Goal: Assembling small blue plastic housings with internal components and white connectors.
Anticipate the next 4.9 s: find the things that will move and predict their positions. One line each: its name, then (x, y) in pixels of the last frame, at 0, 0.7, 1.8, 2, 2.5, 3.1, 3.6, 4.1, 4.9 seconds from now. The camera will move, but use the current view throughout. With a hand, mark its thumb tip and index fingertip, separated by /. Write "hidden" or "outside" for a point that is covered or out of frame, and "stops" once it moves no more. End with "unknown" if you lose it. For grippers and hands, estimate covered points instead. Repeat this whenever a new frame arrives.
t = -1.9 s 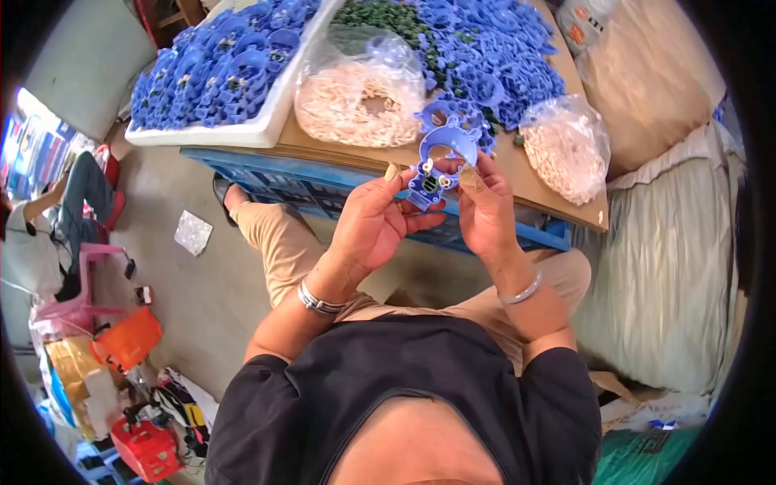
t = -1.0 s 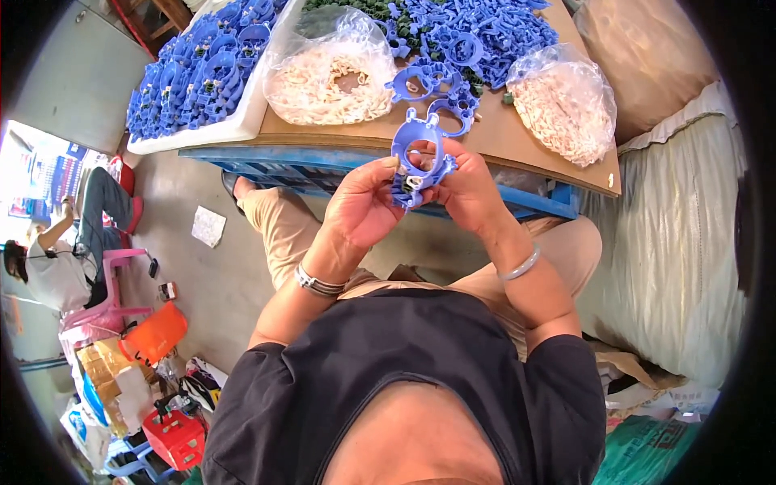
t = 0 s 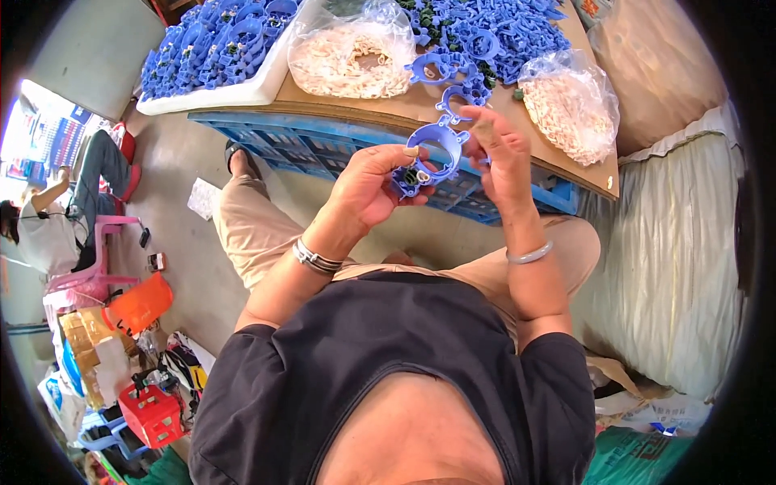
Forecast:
blue ring-shaped plastic housing: (429, 158) (430, 157) (434, 141) (434, 143) (434, 144) (430, 145) (433, 147) (432, 141) (418, 132)
small white plastic connector: (423, 177) hidden hidden hidden hidden (427, 160) hidden hidden (428, 150)
left hand: (408, 151)/(425, 156) (420, 163)/(427, 152) (425, 175)/(426, 141) (429, 176)/(428, 141) (425, 178)/(425, 144) (419, 167)/(422, 137) (422, 175)/(424, 141) (415, 164)/(424, 140) (405, 153)/(414, 127)
right hand: (480, 126)/(460, 115) (431, 169)/(423, 155) (433, 156)/(433, 155) (436, 159)/(436, 158) (435, 160)/(438, 163) (436, 157)/(436, 157) (435, 160)/(436, 162) (436, 159)/(431, 151) (453, 147)/(444, 137)

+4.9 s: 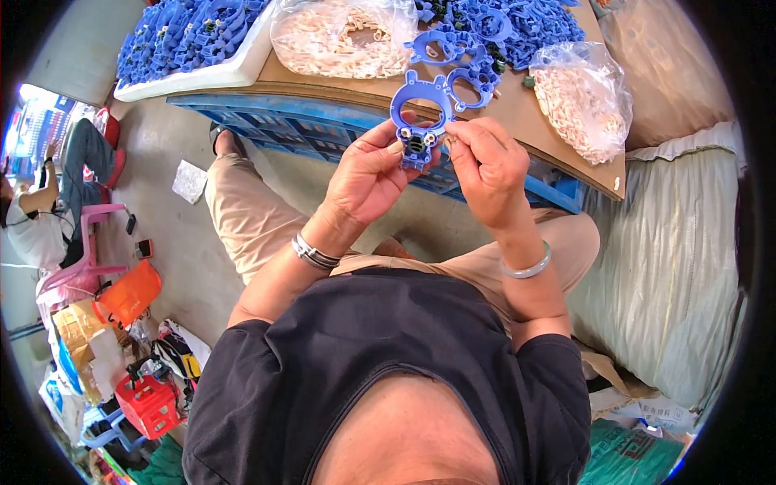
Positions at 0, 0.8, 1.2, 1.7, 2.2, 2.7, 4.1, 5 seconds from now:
blue ring-shaped plastic housing: (420, 119) (438, 125) (433, 122) (432, 119) (434, 119) (432, 121) (442, 121) (445, 122)
left hand: (404, 142)/(415, 112) (425, 155)/(423, 119) (421, 150)/(419, 110) (419, 151)/(414, 111) (422, 152)/(416, 113) (419, 148)/(414, 107) (426, 147)/(429, 113) (429, 149)/(432, 114)
right hand: (458, 139)/(450, 128) (436, 151)/(435, 147) (439, 151)/(442, 146) (437, 151)/(439, 147) (440, 150)/(443, 142) stops

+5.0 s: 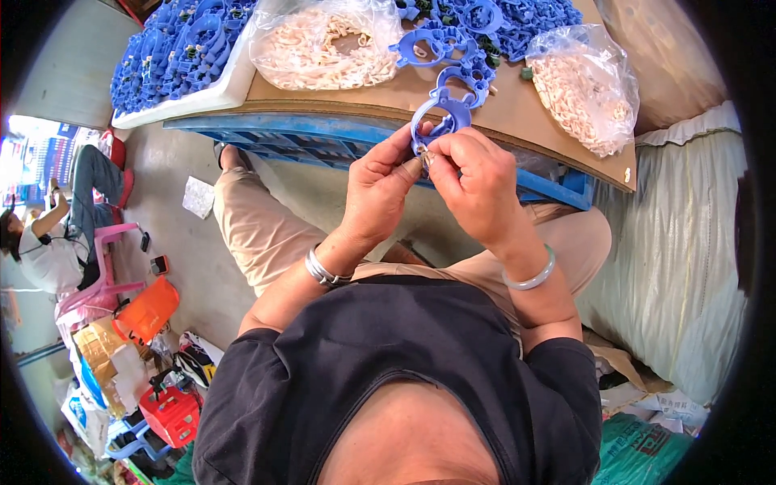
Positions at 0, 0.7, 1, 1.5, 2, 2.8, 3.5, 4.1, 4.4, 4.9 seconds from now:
small blue plastic arm piece: hidden hidden hidden hidden (446, 186) (460, 159) (490, 160) (470, 168) (486, 153) hidden
left hand: (424, 157)/(424, 120) (420, 161)/(420, 122) (419, 157)/(414, 117) (423, 160)/(425, 124) (414, 157)/(412, 123) (409, 149)/(415, 118) stops
right hand: (437, 154)/(441, 151) (438, 149)/(443, 150) (439, 150)/(433, 150) (438, 160)/(443, 160) (432, 149)/(429, 148) (440, 144)/(438, 135) (471, 127)/(472, 116) (455, 128)/(447, 115) (456, 139)/(454, 118) (463, 144)/(460, 118)

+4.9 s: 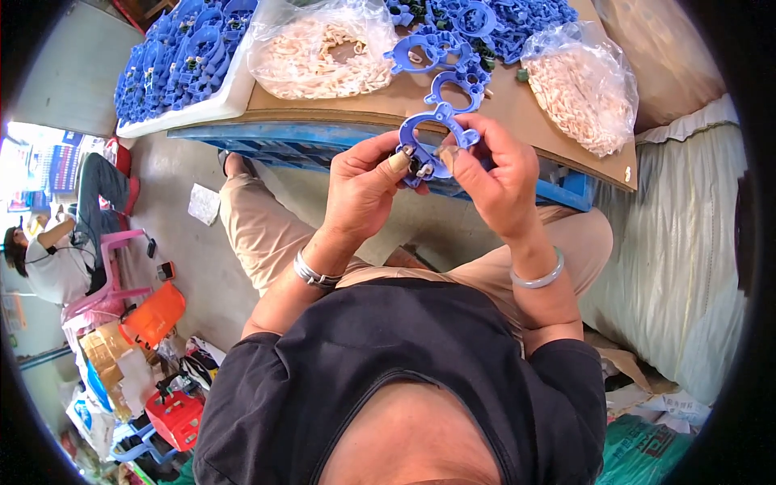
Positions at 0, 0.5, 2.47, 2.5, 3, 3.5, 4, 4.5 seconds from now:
blue ring-shaped plastic housing: (430, 144) (438, 150) (428, 131) (427, 131) (427, 127) (433, 128) (415, 123) (418, 131)
small white plastic connector: (424, 171) (427, 173) (437, 166) (438, 168) (445, 179) (451, 190) (457, 201) (457, 201)
small blue plastic arm piece: hidden hidden hidden hidden (445, 189) (468, 177) (491, 164) (470, 169)
left hand: (404, 157)/(414, 131) (408, 174)/(408, 133) (425, 179)/(385, 118) (425, 179)/(386, 120) (420, 171)/(404, 127) (408, 162)/(406, 126) (376, 144)/(389, 117) (372, 146)/(398, 126)
right hand: (455, 149)/(453, 123) (461, 156)/(460, 123) (438, 155)/(433, 150) (438, 155)/(432, 150) (435, 151)/(427, 148) (430, 153)/(430, 145) (486, 122)/(474, 123) (451, 128)/(442, 118)

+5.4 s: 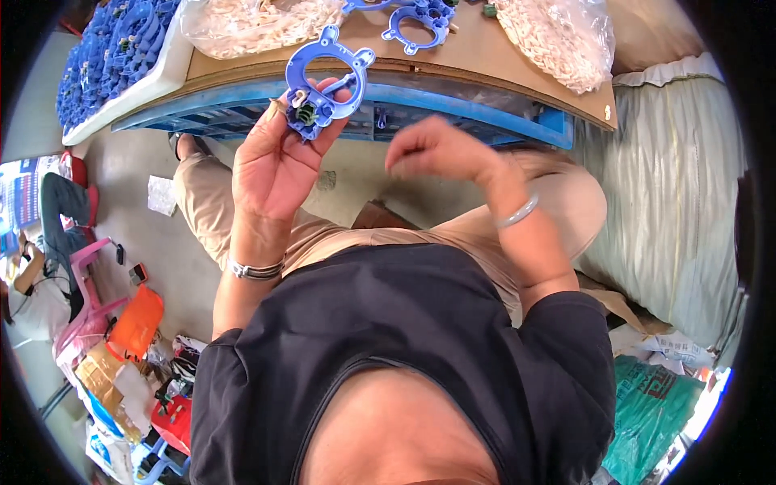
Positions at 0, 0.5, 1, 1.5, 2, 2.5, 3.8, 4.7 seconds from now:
blue ring-shaped plastic housing: (323, 85) (245, 110) (233, 89) (264, 83) (332, 118) (331, 98) (396, 55) (410, 63)
small white plastic connector: (425, 148) (425, 148) hidden hidden hidden hidden (480, 69) (419, 86)
small blue plastic arm piece: hidden hidden hidden hidden (406, 163) hidden (502, 106) hidden
small blue plastic claw piece: hidden hidden hidden hidden hidden (475, 41) (477, 21) (477, 21)
left hand: (269, 104)/(305, 80) (213, 127)/(239, 97) (207, 113)/(233, 81) (217, 108)/(252, 79) (259, 139)/(308, 115) (282, 114)/(321, 101) (368, 84)/(387, 68) (388, 96)/(392, 68)
right hand: (400, 173)/(392, 172) (427, 166)/(431, 168) (414, 167)/(415, 163) (370, 204)/(363, 205) (367, 129)/(351, 112) (487, 51)/(483, 37) (510, 75)/(505, 61) (442, 93)/(437, 83)

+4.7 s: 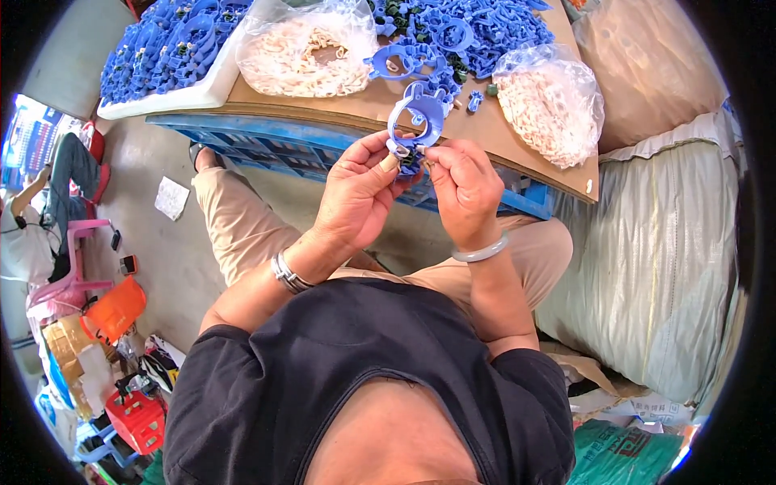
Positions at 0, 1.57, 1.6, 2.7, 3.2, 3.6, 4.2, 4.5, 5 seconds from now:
blue ring-shaped plastic housing: (413, 131) (423, 140) (422, 138) (418, 135) (428, 150) (416, 140) (426, 144) stops
small white plastic connector: (422, 150) hidden hidden (432, 159) (425, 160) (420, 161) (425, 163) stops
left hand: (391, 157)/(399, 133) (404, 175)/(405, 142) (404, 172)/(405, 140) (396, 157)/(402, 132) (405, 177)/(409, 148) (388, 165)/(398, 141) (402, 176)/(404, 144) (390, 161)/(404, 138) (392, 157)/(407, 136)
right hand: (435, 160)/(432, 151) (430, 172)/(429, 162) (430, 170)/(430, 162) (440, 177)/(448, 172) (428, 188)/(432, 185) (431, 174)/(431, 164) (436, 176)/(433, 169) (440, 176)/(439, 169) (442, 173)/(443, 168)

